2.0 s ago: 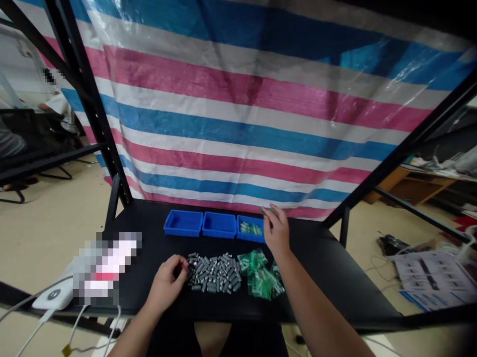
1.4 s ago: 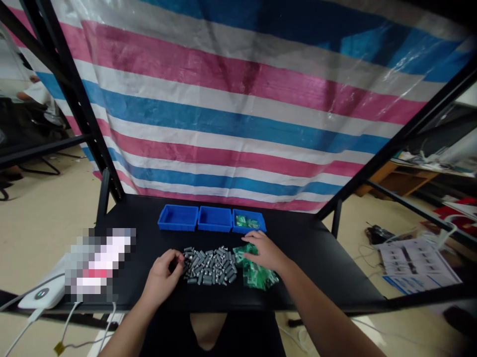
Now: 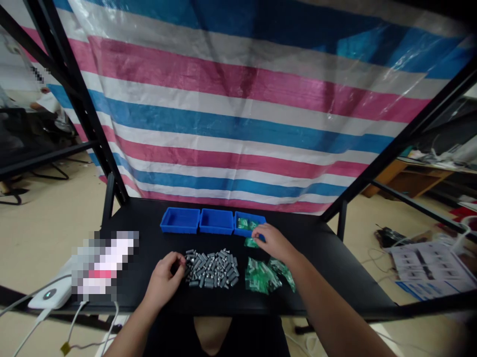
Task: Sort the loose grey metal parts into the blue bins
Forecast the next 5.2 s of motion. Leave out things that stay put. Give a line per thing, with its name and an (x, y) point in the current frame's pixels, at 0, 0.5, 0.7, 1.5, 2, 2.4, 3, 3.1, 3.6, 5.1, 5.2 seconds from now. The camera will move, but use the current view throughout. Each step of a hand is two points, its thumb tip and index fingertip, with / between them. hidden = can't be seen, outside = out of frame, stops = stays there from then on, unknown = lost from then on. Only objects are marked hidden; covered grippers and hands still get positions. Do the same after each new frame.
green plastic packet: (252, 242) (236, 242) (234, 243) (244, 223) (243, 223) (243, 223) (243, 223) (243, 223) hidden hidden hidden
green plastic packet: hidden hidden hidden (252, 263) (252, 263) (250, 250) (255, 225) (255, 225) hidden hidden hidden
green plastic packet: (257, 282) (257, 282) (257, 282) (257, 282) (257, 282) (257, 282) (257, 282) (257, 282) (257, 282) (253, 225) (252, 225)
right hand: (257, 236)/(253, 238) (243, 235)/(241, 232) (237, 249)/(234, 241) (249, 224)/(247, 212) (245, 241)/(241, 232) (253, 249)/(243, 246) (261, 246)/(255, 232) (267, 263)/(256, 248) (258, 227)/(250, 218) (262, 230)/(253, 225) (262, 230)/(253, 225)

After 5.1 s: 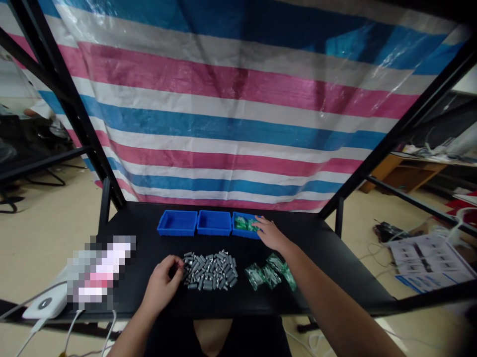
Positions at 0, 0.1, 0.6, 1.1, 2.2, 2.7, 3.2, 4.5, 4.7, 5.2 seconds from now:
green plastic packet: (276, 263) (276, 263) (276, 263) (273, 252) (241, 223) (240, 224) hidden hidden hidden hidden
green plastic packet: (255, 276) (255, 276) (255, 276) (255, 276) (255, 276) (255, 276) (255, 273) (251, 224) (251, 224) hidden
green plastic packet: (271, 277) (271, 277) (271, 277) (271, 277) hidden hidden hidden (268, 263) (263, 236) (245, 222)
right hand: (260, 230)/(251, 225) (260, 230)/(251, 226) (263, 234)/(262, 227) (273, 252)/(268, 250) (239, 228)/(238, 227) (239, 231)/(236, 222) (258, 282)/(252, 270) (274, 269)/(264, 265) (263, 237)/(256, 235) (245, 223)/(240, 216)

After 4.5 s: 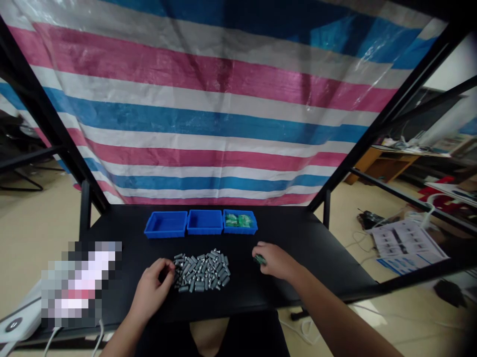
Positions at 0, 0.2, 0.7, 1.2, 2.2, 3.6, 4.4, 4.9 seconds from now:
green plastic packet: (260, 259) (255, 232) (237, 220) (240, 220) hidden hidden hidden hidden
green plastic packet: (282, 265) (282, 265) (282, 265) (283, 266) (237, 220) stops
left hand: (173, 270)/(173, 270) (173, 269)/(173, 271) (172, 269)/(173, 270) (174, 270)/(173, 270) (173, 269)/(174, 271) (172, 269)/(172, 267) (196, 237)/(197, 229) (160, 274)/(164, 261)
right hand: (267, 265)/(256, 261) (255, 234)/(247, 232) (236, 221)/(232, 214) (285, 272)/(281, 265) (229, 234)/(231, 218) (249, 230)/(252, 226) (250, 232)/(252, 227) (236, 259)/(231, 256)

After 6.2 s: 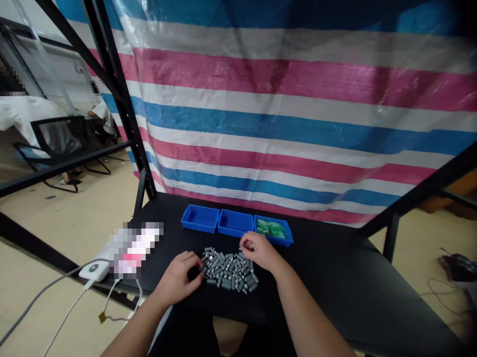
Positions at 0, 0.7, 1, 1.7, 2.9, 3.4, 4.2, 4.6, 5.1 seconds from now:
small grey metal cylinder: (241, 248) (196, 212) (196, 212) (196, 212) hidden hidden hidden hidden hidden
small grey metal cylinder: hidden hidden hidden (254, 260) (214, 215) stops
small grey metal cylinder: hidden hidden (200, 260) (197, 256) (202, 256) (202, 247) (198, 216) (200, 216) hidden
small grey metal cylinder: hidden hidden hidden hidden hidden hidden hidden (250, 262) (238, 236)
left hand: (201, 272)/(202, 270) (200, 270)/(203, 266) (199, 264)/(201, 262) (196, 260)/(197, 259) (200, 263)/(204, 256) (203, 246)/(200, 247) (196, 227)/(200, 218) (190, 227)/(193, 218) (187, 231)/(189, 219)
right hand: (243, 248)/(242, 248) (262, 253)/(259, 250) (256, 265)/(249, 258) (257, 265)/(256, 262) (240, 241)/(244, 240) (255, 264)/(248, 259) (253, 261)/(251, 260) (253, 264)/(250, 261) (234, 240)/(232, 241)

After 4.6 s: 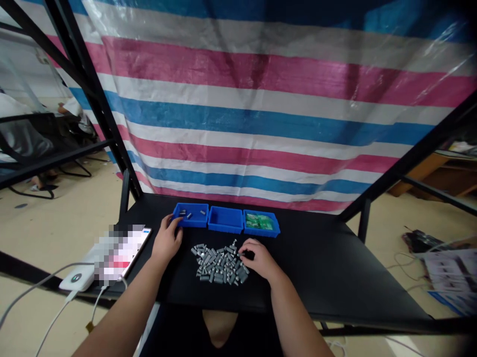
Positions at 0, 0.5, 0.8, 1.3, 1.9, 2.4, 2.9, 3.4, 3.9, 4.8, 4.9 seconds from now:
small grey metal cylinder: (240, 255) (227, 231) (228, 224) hidden hidden hidden hidden hidden hidden hidden hidden
small grey metal cylinder: hidden hidden hidden (241, 243) (233, 219) hidden hidden hidden hidden hidden hidden
small grey metal cylinder: hidden hidden hidden hidden hidden (234, 249) (234, 222) hidden hidden hidden hidden
small grey metal cylinder: hidden hidden hidden hidden hidden hidden (234, 245) (235, 248) (226, 232) hidden hidden
left hand: (180, 227)/(182, 218) (176, 231)/(178, 218) (178, 233)/(179, 216) (178, 233)/(180, 216) (178, 237)/(179, 231) (179, 237)/(180, 232) (179, 238)/(181, 233) stops
right hand: (243, 257)/(240, 255) (223, 236)/(221, 237) (226, 227)/(224, 225) (243, 246)/(238, 246) (235, 245)/(234, 248) (238, 251)/(233, 249) (237, 230)/(232, 225) (239, 253)/(237, 251) (229, 235)/(225, 235) (222, 234)/(217, 232) (229, 247)/(222, 243)

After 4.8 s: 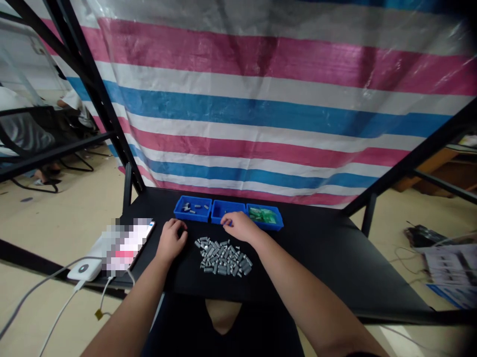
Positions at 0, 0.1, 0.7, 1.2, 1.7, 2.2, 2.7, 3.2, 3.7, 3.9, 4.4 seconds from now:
small grey metal cylinder: hidden hidden (224, 241) (235, 217) hidden hidden hidden hidden hidden hidden hidden
small grey metal cylinder: hidden hidden hidden hidden (234, 246) (226, 224) (214, 233) (221, 217) hidden hidden hidden
small grey metal cylinder: hidden hidden hidden hidden hidden hidden hidden hidden (203, 247) (202, 242) (236, 226)
right hand: (225, 227)/(220, 225) (232, 240)/(225, 236) (228, 242)/(228, 243) (234, 223)/(233, 218) (241, 250)/(234, 248) (240, 222)/(234, 215) (231, 221)/(229, 220) (220, 219)/(218, 215) (206, 250)/(203, 247) (208, 247)/(203, 248) (239, 230)/(236, 228)

